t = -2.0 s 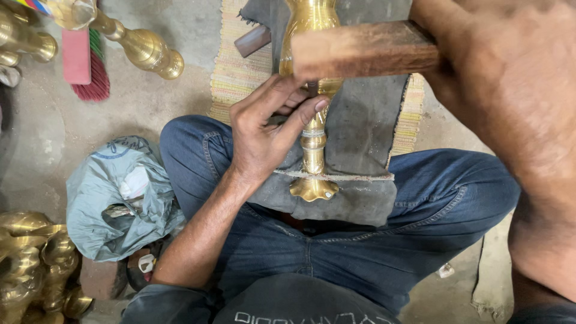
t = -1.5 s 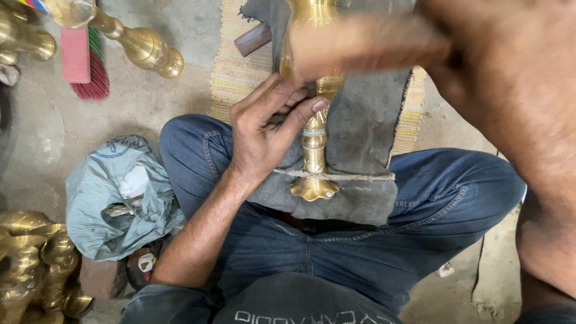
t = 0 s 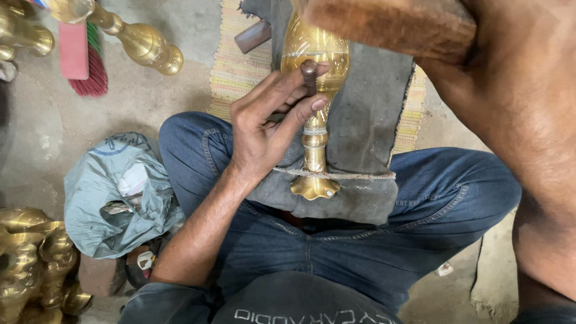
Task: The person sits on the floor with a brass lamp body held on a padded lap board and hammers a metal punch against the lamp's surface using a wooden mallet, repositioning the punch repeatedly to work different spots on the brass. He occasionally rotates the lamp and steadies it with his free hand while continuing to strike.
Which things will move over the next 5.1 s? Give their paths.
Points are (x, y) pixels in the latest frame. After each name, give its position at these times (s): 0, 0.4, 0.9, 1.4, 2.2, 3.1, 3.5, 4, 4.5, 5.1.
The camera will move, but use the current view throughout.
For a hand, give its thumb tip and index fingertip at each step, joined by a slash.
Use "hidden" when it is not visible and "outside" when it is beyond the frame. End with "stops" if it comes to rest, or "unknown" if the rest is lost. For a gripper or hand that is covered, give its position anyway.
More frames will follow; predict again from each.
wooden mallet: (400, 22) (379, 34) (376, 27) (390, 20) (369, 52) (392, 21) (377, 22) (364, 56) (365, 31) (349, 23)
metal punch: (310, 79) (310, 79) (309, 78) (308, 80) (311, 88) (306, 81) (308, 81) (307, 93) (305, 88) (271, 78)
left hand: (321, 104)/(315, 70) (320, 105)/(315, 68) (319, 104)/(310, 77) (318, 104)/(312, 71) (320, 103)/(312, 78) (319, 105)/(313, 70) (318, 106)/(312, 77) (317, 107)/(310, 81) (314, 108)/(305, 82) (283, 85)/(280, 62)
right hand: (416, 48)/(436, 19) (408, 66)/(419, 14) (415, 65)/(429, 30) (413, 56)/(432, 22) (411, 59)/(431, 35) (415, 62)/(427, 28) (421, 67)/(430, 50) (411, 64)/(422, 33) (417, 63)/(428, 38) (315, 76)/outside

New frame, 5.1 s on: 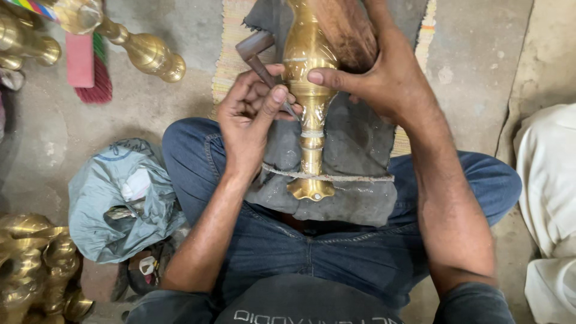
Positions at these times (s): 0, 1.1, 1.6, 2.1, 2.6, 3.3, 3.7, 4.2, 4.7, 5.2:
wooden mallet: (347, 31) (440, 56) (395, 82) (397, 77) (398, 83) (395, 81) (463, 57) (466, 55) (417, 51) (454, 50)
metal punch: (272, 85) (330, 88) (328, 94) (329, 95) (330, 94) (330, 95) (330, 88) (329, 89) (325, 87) (320, 86)
left hand: (283, 91)/(280, 69) (324, 115)/(326, 83) (326, 115)/(327, 80) (328, 116)/(330, 84) (329, 115)/(331, 83) (328, 116)/(329, 84) (328, 112)/(328, 79) (323, 113)/(326, 79) (322, 113)/(322, 79) (319, 110)/(324, 75)
right hand: (314, 82)/outside (415, 83)/(452, 75) (418, 94)/(438, 81) (426, 93)/(453, 82) (425, 97)/(450, 88) (424, 99)/(451, 82) (422, 90)/(445, 88) (432, 84)/(461, 62) (417, 89)/(442, 77) (448, 81)/(474, 82)

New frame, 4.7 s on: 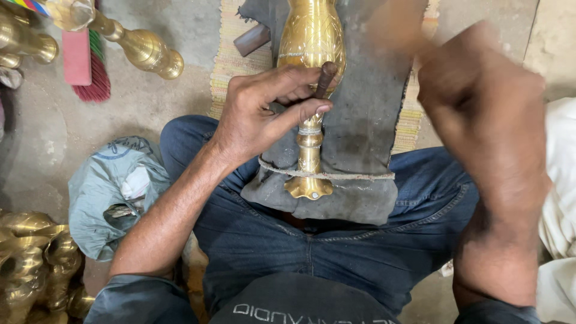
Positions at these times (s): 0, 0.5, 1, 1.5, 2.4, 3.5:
wooden mallet: (419, 45) (457, 43) (390, 68) (406, 48) (405, 47) (419, 45)
right hand: (419, 85)/(444, 72) (451, 76)/(478, 77) (423, 82)/(447, 57) (437, 83)/(452, 67) (434, 78)/(452, 70) (436, 87)/(449, 73)

